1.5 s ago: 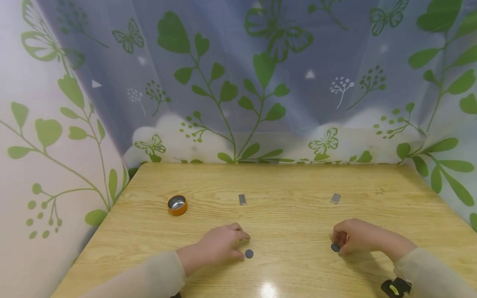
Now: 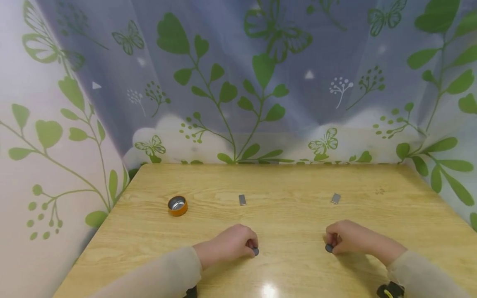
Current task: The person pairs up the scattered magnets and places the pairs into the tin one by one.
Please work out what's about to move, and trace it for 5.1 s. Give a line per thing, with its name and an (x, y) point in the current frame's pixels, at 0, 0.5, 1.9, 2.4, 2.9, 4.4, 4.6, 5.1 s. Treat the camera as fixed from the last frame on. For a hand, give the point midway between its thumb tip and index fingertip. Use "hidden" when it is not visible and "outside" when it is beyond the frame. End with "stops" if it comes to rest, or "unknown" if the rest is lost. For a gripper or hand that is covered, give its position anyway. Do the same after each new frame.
dark round magnet: (256, 251) (262, 253) (287, 251) (301, 251) (310, 253) (321, 250) stops
left hand: (255, 248) (260, 250) (283, 248) (296, 248) (305, 248) (275, 235) (251, 230) (197, 198)
right hand: (327, 245) (326, 245) (321, 247) (320, 247) (321, 247) (319, 248) stops

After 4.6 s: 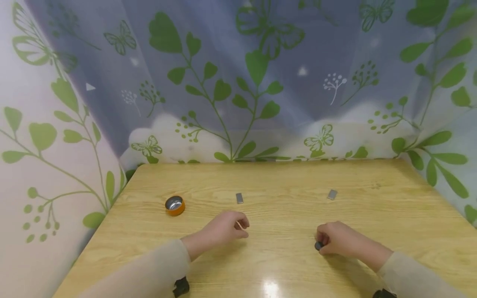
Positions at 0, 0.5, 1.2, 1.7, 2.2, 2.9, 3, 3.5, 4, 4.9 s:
dark round magnet: (317, 246) (318, 245) (318, 246) (319, 244) (303, 233) (280, 225) (275, 224) (254, 219) (241, 215) (222, 207)
dark round magnet: (319, 245) (319, 245) (320, 245) (320, 243) (304, 233) (281, 225) (276, 224) (255, 219) (243, 215) (223, 207)
left hand: (248, 228) (194, 197) (178, 197) (181, 198) stops
right hand: (315, 244) (314, 245) (314, 244) (314, 243) (299, 233) (277, 224) (273, 224) (254, 218) (241, 215) (223, 206)

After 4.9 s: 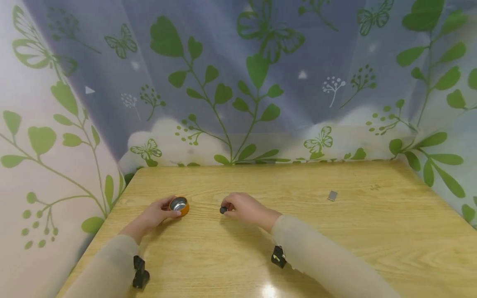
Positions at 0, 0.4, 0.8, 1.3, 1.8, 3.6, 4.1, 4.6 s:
dark round magnet: (223, 209) (210, 209) (197, 207) (178, 205) hidden hidden hidden hidden
dark round magnet: (224, 209) (211, 208) (199, 206) (179, 204) hidden hidden hidden hidden
left hand: (182, 202) (182, 201) (182, 201) (183, 201) (182, 201) (236, 198) (238, 196) (241, 197)
right hand: (224, 208) (212, 207) (199, 205) (183, 203) (183, 202) (322, 188) (330, 193) (325, 200)

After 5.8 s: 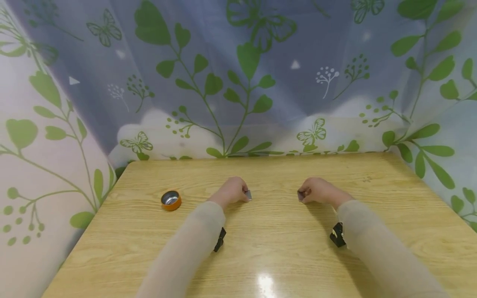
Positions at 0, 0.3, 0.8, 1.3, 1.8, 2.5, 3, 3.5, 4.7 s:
silver rectangular magnet: (248, 195) (254, 196) (262, 197) (270, 197) (276, 198) (274, 198) (279, 197) (292, 200) (277, 196)
silver rectangular magnet: (300, 196) (298, 196) (294, 196) (289, 196) (280, 197) (277, 197) (281, 195) (294, 194) (274, 191)
left hand: (248, 194) (253, 194) (260, 195) (268, 196) (274, 197) (255, 191) (184, 174) (178, 195) (183, 193)
right hand: (297, 196) (295, 196) (291, 194) (286, 195) (280, 196) (277, 198) (281, 197) (291, 193) (276, 189)

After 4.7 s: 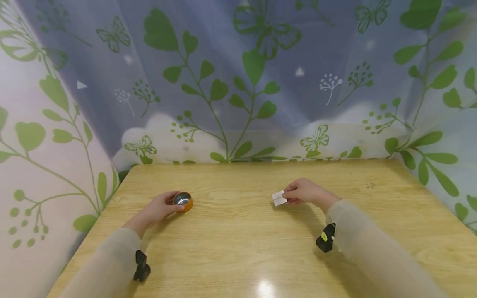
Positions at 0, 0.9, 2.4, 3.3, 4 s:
silver rectangular magnet: (280, 201) (255, 199) (220, 200) (198, 198) (188, 200)
silver rectangular magnet: (278, 195) (253, 193) (219, 194) (198, 193) (188, 195)
right hand: (280, 194) (257, 192) (225, 193) (204, 191) (195, 193)

